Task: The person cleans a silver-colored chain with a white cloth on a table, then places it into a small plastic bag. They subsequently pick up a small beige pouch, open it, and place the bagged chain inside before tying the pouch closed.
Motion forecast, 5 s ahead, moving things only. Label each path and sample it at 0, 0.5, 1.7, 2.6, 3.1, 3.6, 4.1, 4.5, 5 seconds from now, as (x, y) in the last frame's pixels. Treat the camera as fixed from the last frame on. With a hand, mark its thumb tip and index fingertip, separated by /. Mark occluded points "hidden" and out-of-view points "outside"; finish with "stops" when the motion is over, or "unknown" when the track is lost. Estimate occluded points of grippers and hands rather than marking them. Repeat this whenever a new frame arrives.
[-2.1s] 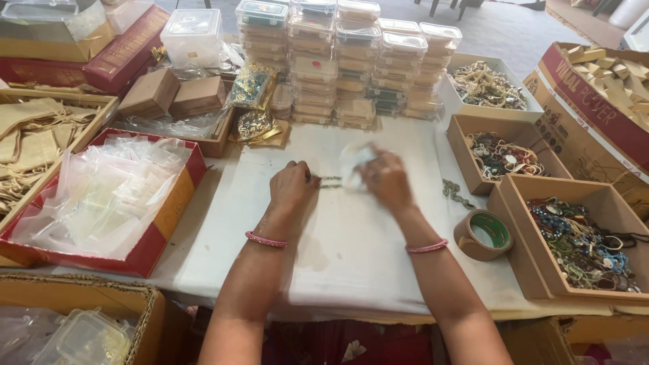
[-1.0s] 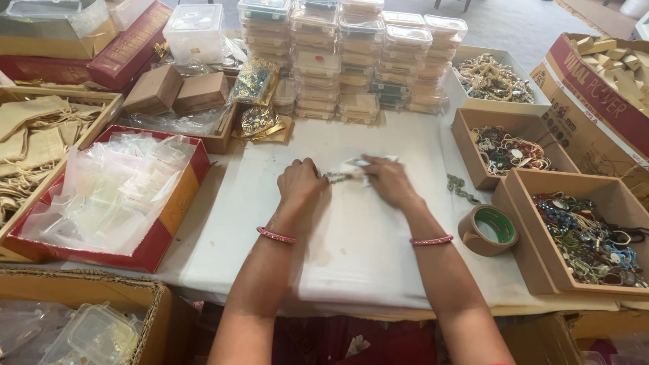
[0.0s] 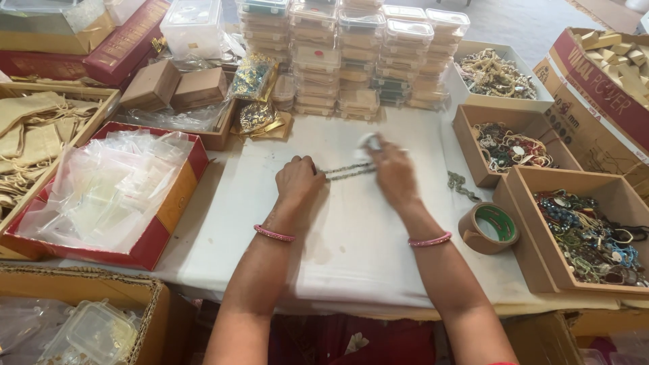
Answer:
white cloth: (372, 148) (389, 154) (351, 170) (384, 165) (353, 164) (396, 151) (366, 167) (385, 162) (354, 177)
silver-colored chain: (350, 171) (353, 171) (332, 172) (351, 173) (342, 177) (354, 175) (347, 177) (352, 176) (337, 178)
left hand: (321, 175)/(312, 171) (320, 175)/(311, 169) (313, 170)/(307, 168) (316, 172)/(318, 171) (331, 176)/(332, 177) (320, 173)/(318, 170) (325, 174)/(329, 173) (322, 171)/(318, 166) (312, 167)/(312, 166)
right hand: (378, 156)/(367, 145) (382, 161)/(383, 156) (356, 181)/(347, 176) (384, 170)/(385, 169) (356, 177)/(347, 169) (397, 162)/(392, 157) (370, 175)/(363, 172) (385, 169)/(385, 167) (365, 182)/(356, 180)

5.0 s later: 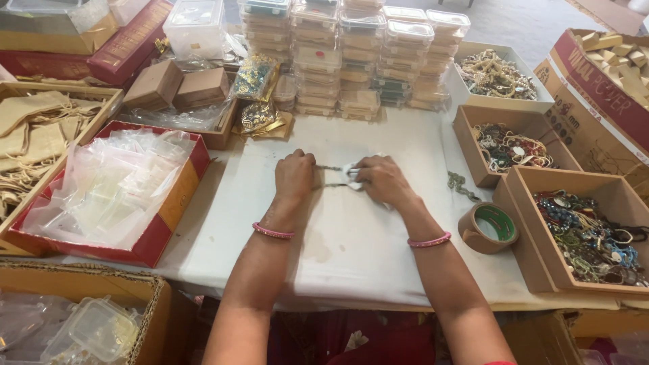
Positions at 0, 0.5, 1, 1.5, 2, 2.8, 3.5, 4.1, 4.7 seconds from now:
white cloth: (354, 175) (344, 157) (390, 158) (351, 170) (373, 143) (347, 162) (361, 151) (377, 152) (389, 160)
silver-colored chain: (337, 176) (340, 180) (350, 173) (335, 172) (351, 175) (344, 179) (349, 177) (351, 175) (348, 166)
left hand: (312, 165)/(312, 165) (325, 172)/(318, 168) (313, 169)/(306, 161) (323, 171)/(314, 170) (325, 170)/(321, 158) (332, 176)/(333, 173) (331, 177)/(331, 169) (319, 170)/(316, 163) (318, 167)/(310, 168)
right hand: (364, 181)/(355, 179) (361, 167)/(341, 158) (397, 166)/(388, 162) (363, 178)/(347, 176) (387, 159)/(373, 147) (364, 168)/(350, 162) (373, 162)/(359, 158) (384, 163)/(373, 158) (386, 170)/(383, 169)

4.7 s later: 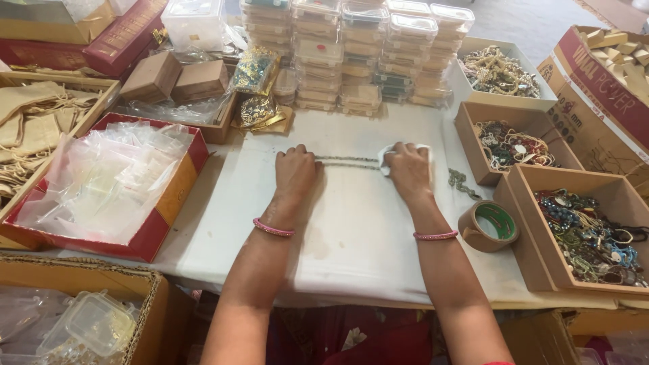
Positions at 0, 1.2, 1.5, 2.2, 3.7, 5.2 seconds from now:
white cloth: (390, 157) (352, 159) (393, 151) (375, 153) (379, 147) (354, 155)
silver-colored chain: (349, 162) (338, 170) (358, 166) (347, 167) (352, 171) (347, 180)
left hand: (318, 162)/(310, 164) (326, 174)/(322, 169) (329, 175)/(322, 170) (319, 160)/(315, 155) (319, 166)/(316, 163) (341, 169)/(338, 164)
right hand: (387, 166)/(384, 165) (356, 172)/(335, 162) (398, 163)/(384, 152) (382, 164)/(368, 155) (389, 165)/(378, 146) (362, 172)/(358, 165)

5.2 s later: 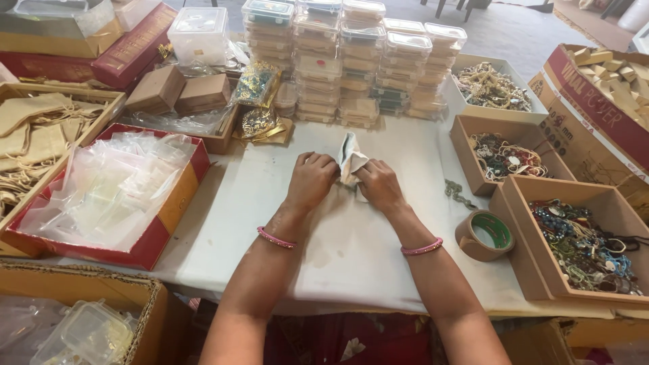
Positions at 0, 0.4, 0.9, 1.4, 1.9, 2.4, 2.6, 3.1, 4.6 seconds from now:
white cloth: (351, 162) (357, 150) (357, 152) (343, 162) (348, 187) (374, 158) (356, 175) (411, 179) (356, 172)
silver-colored chain: (344, 187) (344, 184) (347, 183) (333, 184) (323, 171) (347, 174) (322, 165) (348, 173) (336, 174)
left hand: (338, 175)/(335, 171) (337, 161)/(332, 158) (334, 163)/(327, 157) (333, 169)/(330, 163) (318, 175)/(320, 167) (328, 180)/(329, 179) (318, 174)/(317, 175) (320, 178)/(317, 177) (313, 174)/(313, 172)
right hand: (359, 179)/(354, 172) (367, 172)/(361, 164) (367, 171)/(364, 165) (346, 170)/(343, 161) (356, 195)/(342, 191) (375, 165)/(367, 150) (351, 191)/(331, 179) (392, 169)/(389, 168) (370, 176)/(356, 170)

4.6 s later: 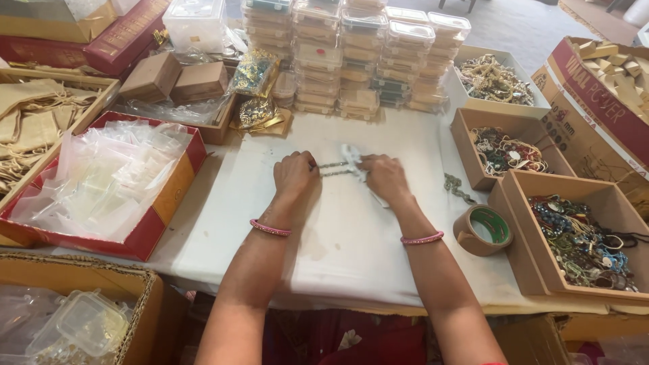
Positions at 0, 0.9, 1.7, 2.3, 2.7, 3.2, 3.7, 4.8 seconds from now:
white cloth: (358, 168) (332, 167) (341, 155) (340, 160) (382, 152) (386, 156) (389, 158) (377, 157)
silver-colored chain: (338, 169) (346, 170) (346, 169) (345, 172) (351, 171) (353, 171) (355, 172) (349, 170)
right hand: (372, 172)/(358, 166) (349, 188)/(330, 176) (341, 178)/(339, 163) (352, 179)/(342, 164) (383, 164)/(379, 153) (388, 168)/(381, 160) (391, 171)/(386, 161) (384, 167)/(370, 162)

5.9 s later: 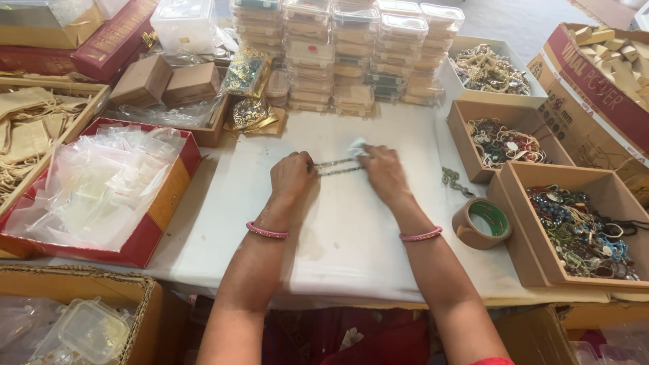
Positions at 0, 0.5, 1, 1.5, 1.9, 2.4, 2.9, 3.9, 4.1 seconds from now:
white cloth: (359, 150) (332, 156) (338, 153) (350, 143) (377, 148) (377, 146) (369, 160) (351, 154) (376, 144)
right hand: (368, 165)/(355, 159) (349, 173)/(330, 164) (356, 167)/(340, 156) (361, 156)/(354, 151) (378, 160)/(375, 158) (377, 158)/(373, 154) (380, 166)/(371, 168) (367, 172)/(350, 162) (389, 162)/(376, 150)

